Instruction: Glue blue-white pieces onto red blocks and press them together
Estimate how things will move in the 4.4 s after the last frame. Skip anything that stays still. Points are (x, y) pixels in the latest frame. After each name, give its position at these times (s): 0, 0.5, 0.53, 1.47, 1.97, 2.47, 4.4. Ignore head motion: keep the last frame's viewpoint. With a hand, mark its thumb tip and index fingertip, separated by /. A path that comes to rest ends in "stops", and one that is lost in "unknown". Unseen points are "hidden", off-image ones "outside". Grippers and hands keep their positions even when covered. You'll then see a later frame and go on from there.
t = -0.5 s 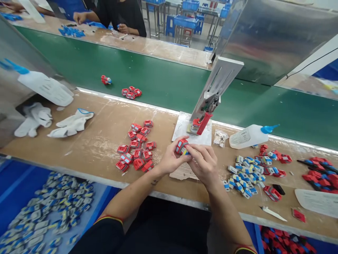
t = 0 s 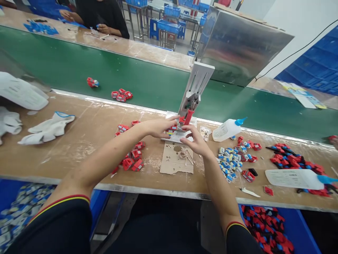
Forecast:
red block: (173, 127) (176, 127) (175, 127) (162, 119) (168, 118) (177, 119) (181, 120)
red block with blue-white piece attached: (182, 121) (182, 121) (182, 121) (207, 134) (225, 138) (199, 111) (245, 115)
red press lever: (188, 118) (213, 67) (212, 59) (210, 62) (210, 62) (210, 62) hidden
left hand: (167, 136)/(175, 129) (169, 134)/(180, 126) (169, 134)/(180, 126) (171, 129)/(170, 116) (178, 124)/(176, 115) (179, 125)/(179, 115) (182, 126)/(184, 117)
right hand: (179, 138)/(179, 128) (214, 85)/(198, 70) (217, 78)/(196, 68) (213, 132)/(202, 128) (226, 140)/(210, 126) (198, 113)/(197, 112) unknown

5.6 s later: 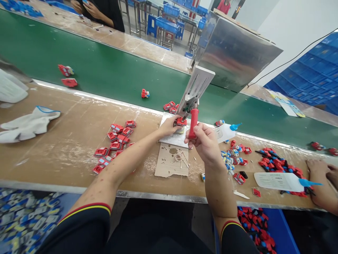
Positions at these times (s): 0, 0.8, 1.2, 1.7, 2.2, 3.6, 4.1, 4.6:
red press lever: (193, 123) (186, 122) stops
bunch of red blocks: (171, 107) hidden hidden (190, 109) (193, 109) (218, 76) (187, 90) (148, 106)
left hand: (181, 128)/(183, 120) (180, 127)/(181, 121) (160, 129)/(156, 120) (144, 134)/(142, 130) (142, 135)/(141, 134) unknown
right hand: (193, 126)/(196, 136) (201, 104)/(199, 107) (177, 109)/(179, 105) (187, 108)/(191, 108) (195, 101)/(197, 105) (213, 74)/(212, 81) unknown

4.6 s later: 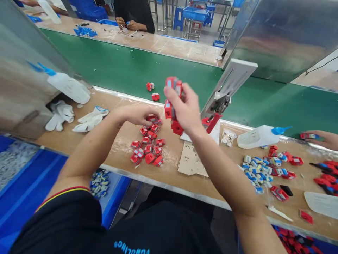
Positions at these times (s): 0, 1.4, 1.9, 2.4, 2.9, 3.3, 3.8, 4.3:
small bunch of red blocks: (153, 119) (163, 124) stops
red block: hidden (194, 145) (194, 146) (193, 146) (192, 145) (198, 157) (199, 158) (196, 156)
left hand: (150, 124)/(154, 120) (197, 150)/(193, 140) (198, 152)/(192, 143) (197, 152)/(191, 144) (196, 151)/(190, 142) (202, 163)/(199, 153) stops
right hand: (166, 96)/(166, 101) (209, 158)/(206, 159) (203, 157)/(200, 157) (208, 155)/(209, 157) (211, 153)/(214, 156) (216, 155)/(220, 158) (212, 154)/(215, 158) (213, 155)/(217, 157)

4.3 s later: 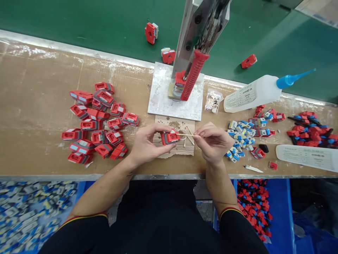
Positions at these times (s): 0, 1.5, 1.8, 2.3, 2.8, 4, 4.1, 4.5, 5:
red block: (170, 137) (171, 134) (171, 133) (169, 133) (168, 133) (157, 133) (167, 143) (168, 157) (169, 160)
blue-white piece: hidden hidden hidden hidden hidden (242, 134) (239, 152) (193, 170) (180, 166)
left hand: (176, 144)/(172, 132) (174, 139)/(174, 131) (175, 139)/(174, 132) (171, 138)/(175, 130) (171, 137)/(175, 130) (160, 142)/(154, 121) (164, 152)/(162, 129) (163, 163)/(170, 142) (168, 165)/(173, 146)
right hand: (191, 135)/(197, 138) (187, 136)/(193, 139) (187, 136)/(192, 139) (189, 136)/(193, 138) (189, 136)/(193, 140) (235, 138)/(234, 130) (233, 154)/(243, 143) (189, 176)/(195, 173) (178, 172)/(178, 168)

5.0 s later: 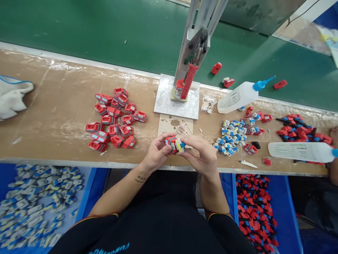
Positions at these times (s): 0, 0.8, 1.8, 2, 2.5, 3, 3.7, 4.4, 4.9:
red block: (180, 85) (180, 85) (180, 85) (180, 85) (180, 85) (190, 85) (202, 76) (218, 73) (218, 73)
red press lever: (189, 82) (189, 82) (189, 82) (188, 80) outside outside outside outside (197, 81)
red block: (171, 144) (170, 146) (165, 98) (169, 96) (169, 94) (168, 94) (178, 84) (181, 84) (181, 86)
left hand: (171, 146)/(175, 135) (182, 154)/(178, 130) (163, 109)/(170, 105) (164, 104)/(173, 101) (164, 103)/(172, 100) (164, 102)/(171, 96) (181, 94)/(182, 82) (183, 94)/(185, 82) (183, 94)/(184, 83)
right hand: (179, 152)/(178, 144) (175, 155)/(177, 152) (181, 112)/(183, 95) (179, 104)/(178, 97) outside (187, 91)/(189, 81) (204, 77)/(204, 69) outside (199, 67)/(197, 80)

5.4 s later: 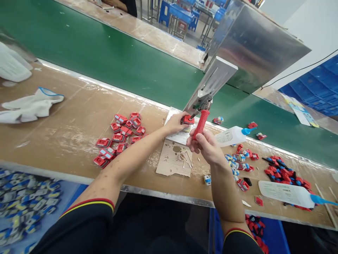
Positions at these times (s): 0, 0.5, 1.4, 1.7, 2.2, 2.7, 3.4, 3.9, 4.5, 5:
red press lever: (200, 126) (193, 121) (196, 120) stops
thin glue swab: hidden hidden (185, 157) (183, 158) (190, 155) (194, 151) (190, 151) (192, 151) (194, 151) (186, 155)
red block: hidden hidden hidden (173, 140) (174, 142) (180, 153) (181, 154) (179, 153) (178, 153) (174, 146)
right hand: (195, 133)/(190, 136) (183, 125)/(184, 127) (186, 160)/(184, 161) (184, 162)/(181, 161) (192, 154)/(191, 156) (195, 151)/(194, 152) (192, 151)/(191, 153) (193, 150)/(192, 153) (198, 150)/(197, 152) (186, 154)/(183, 156)

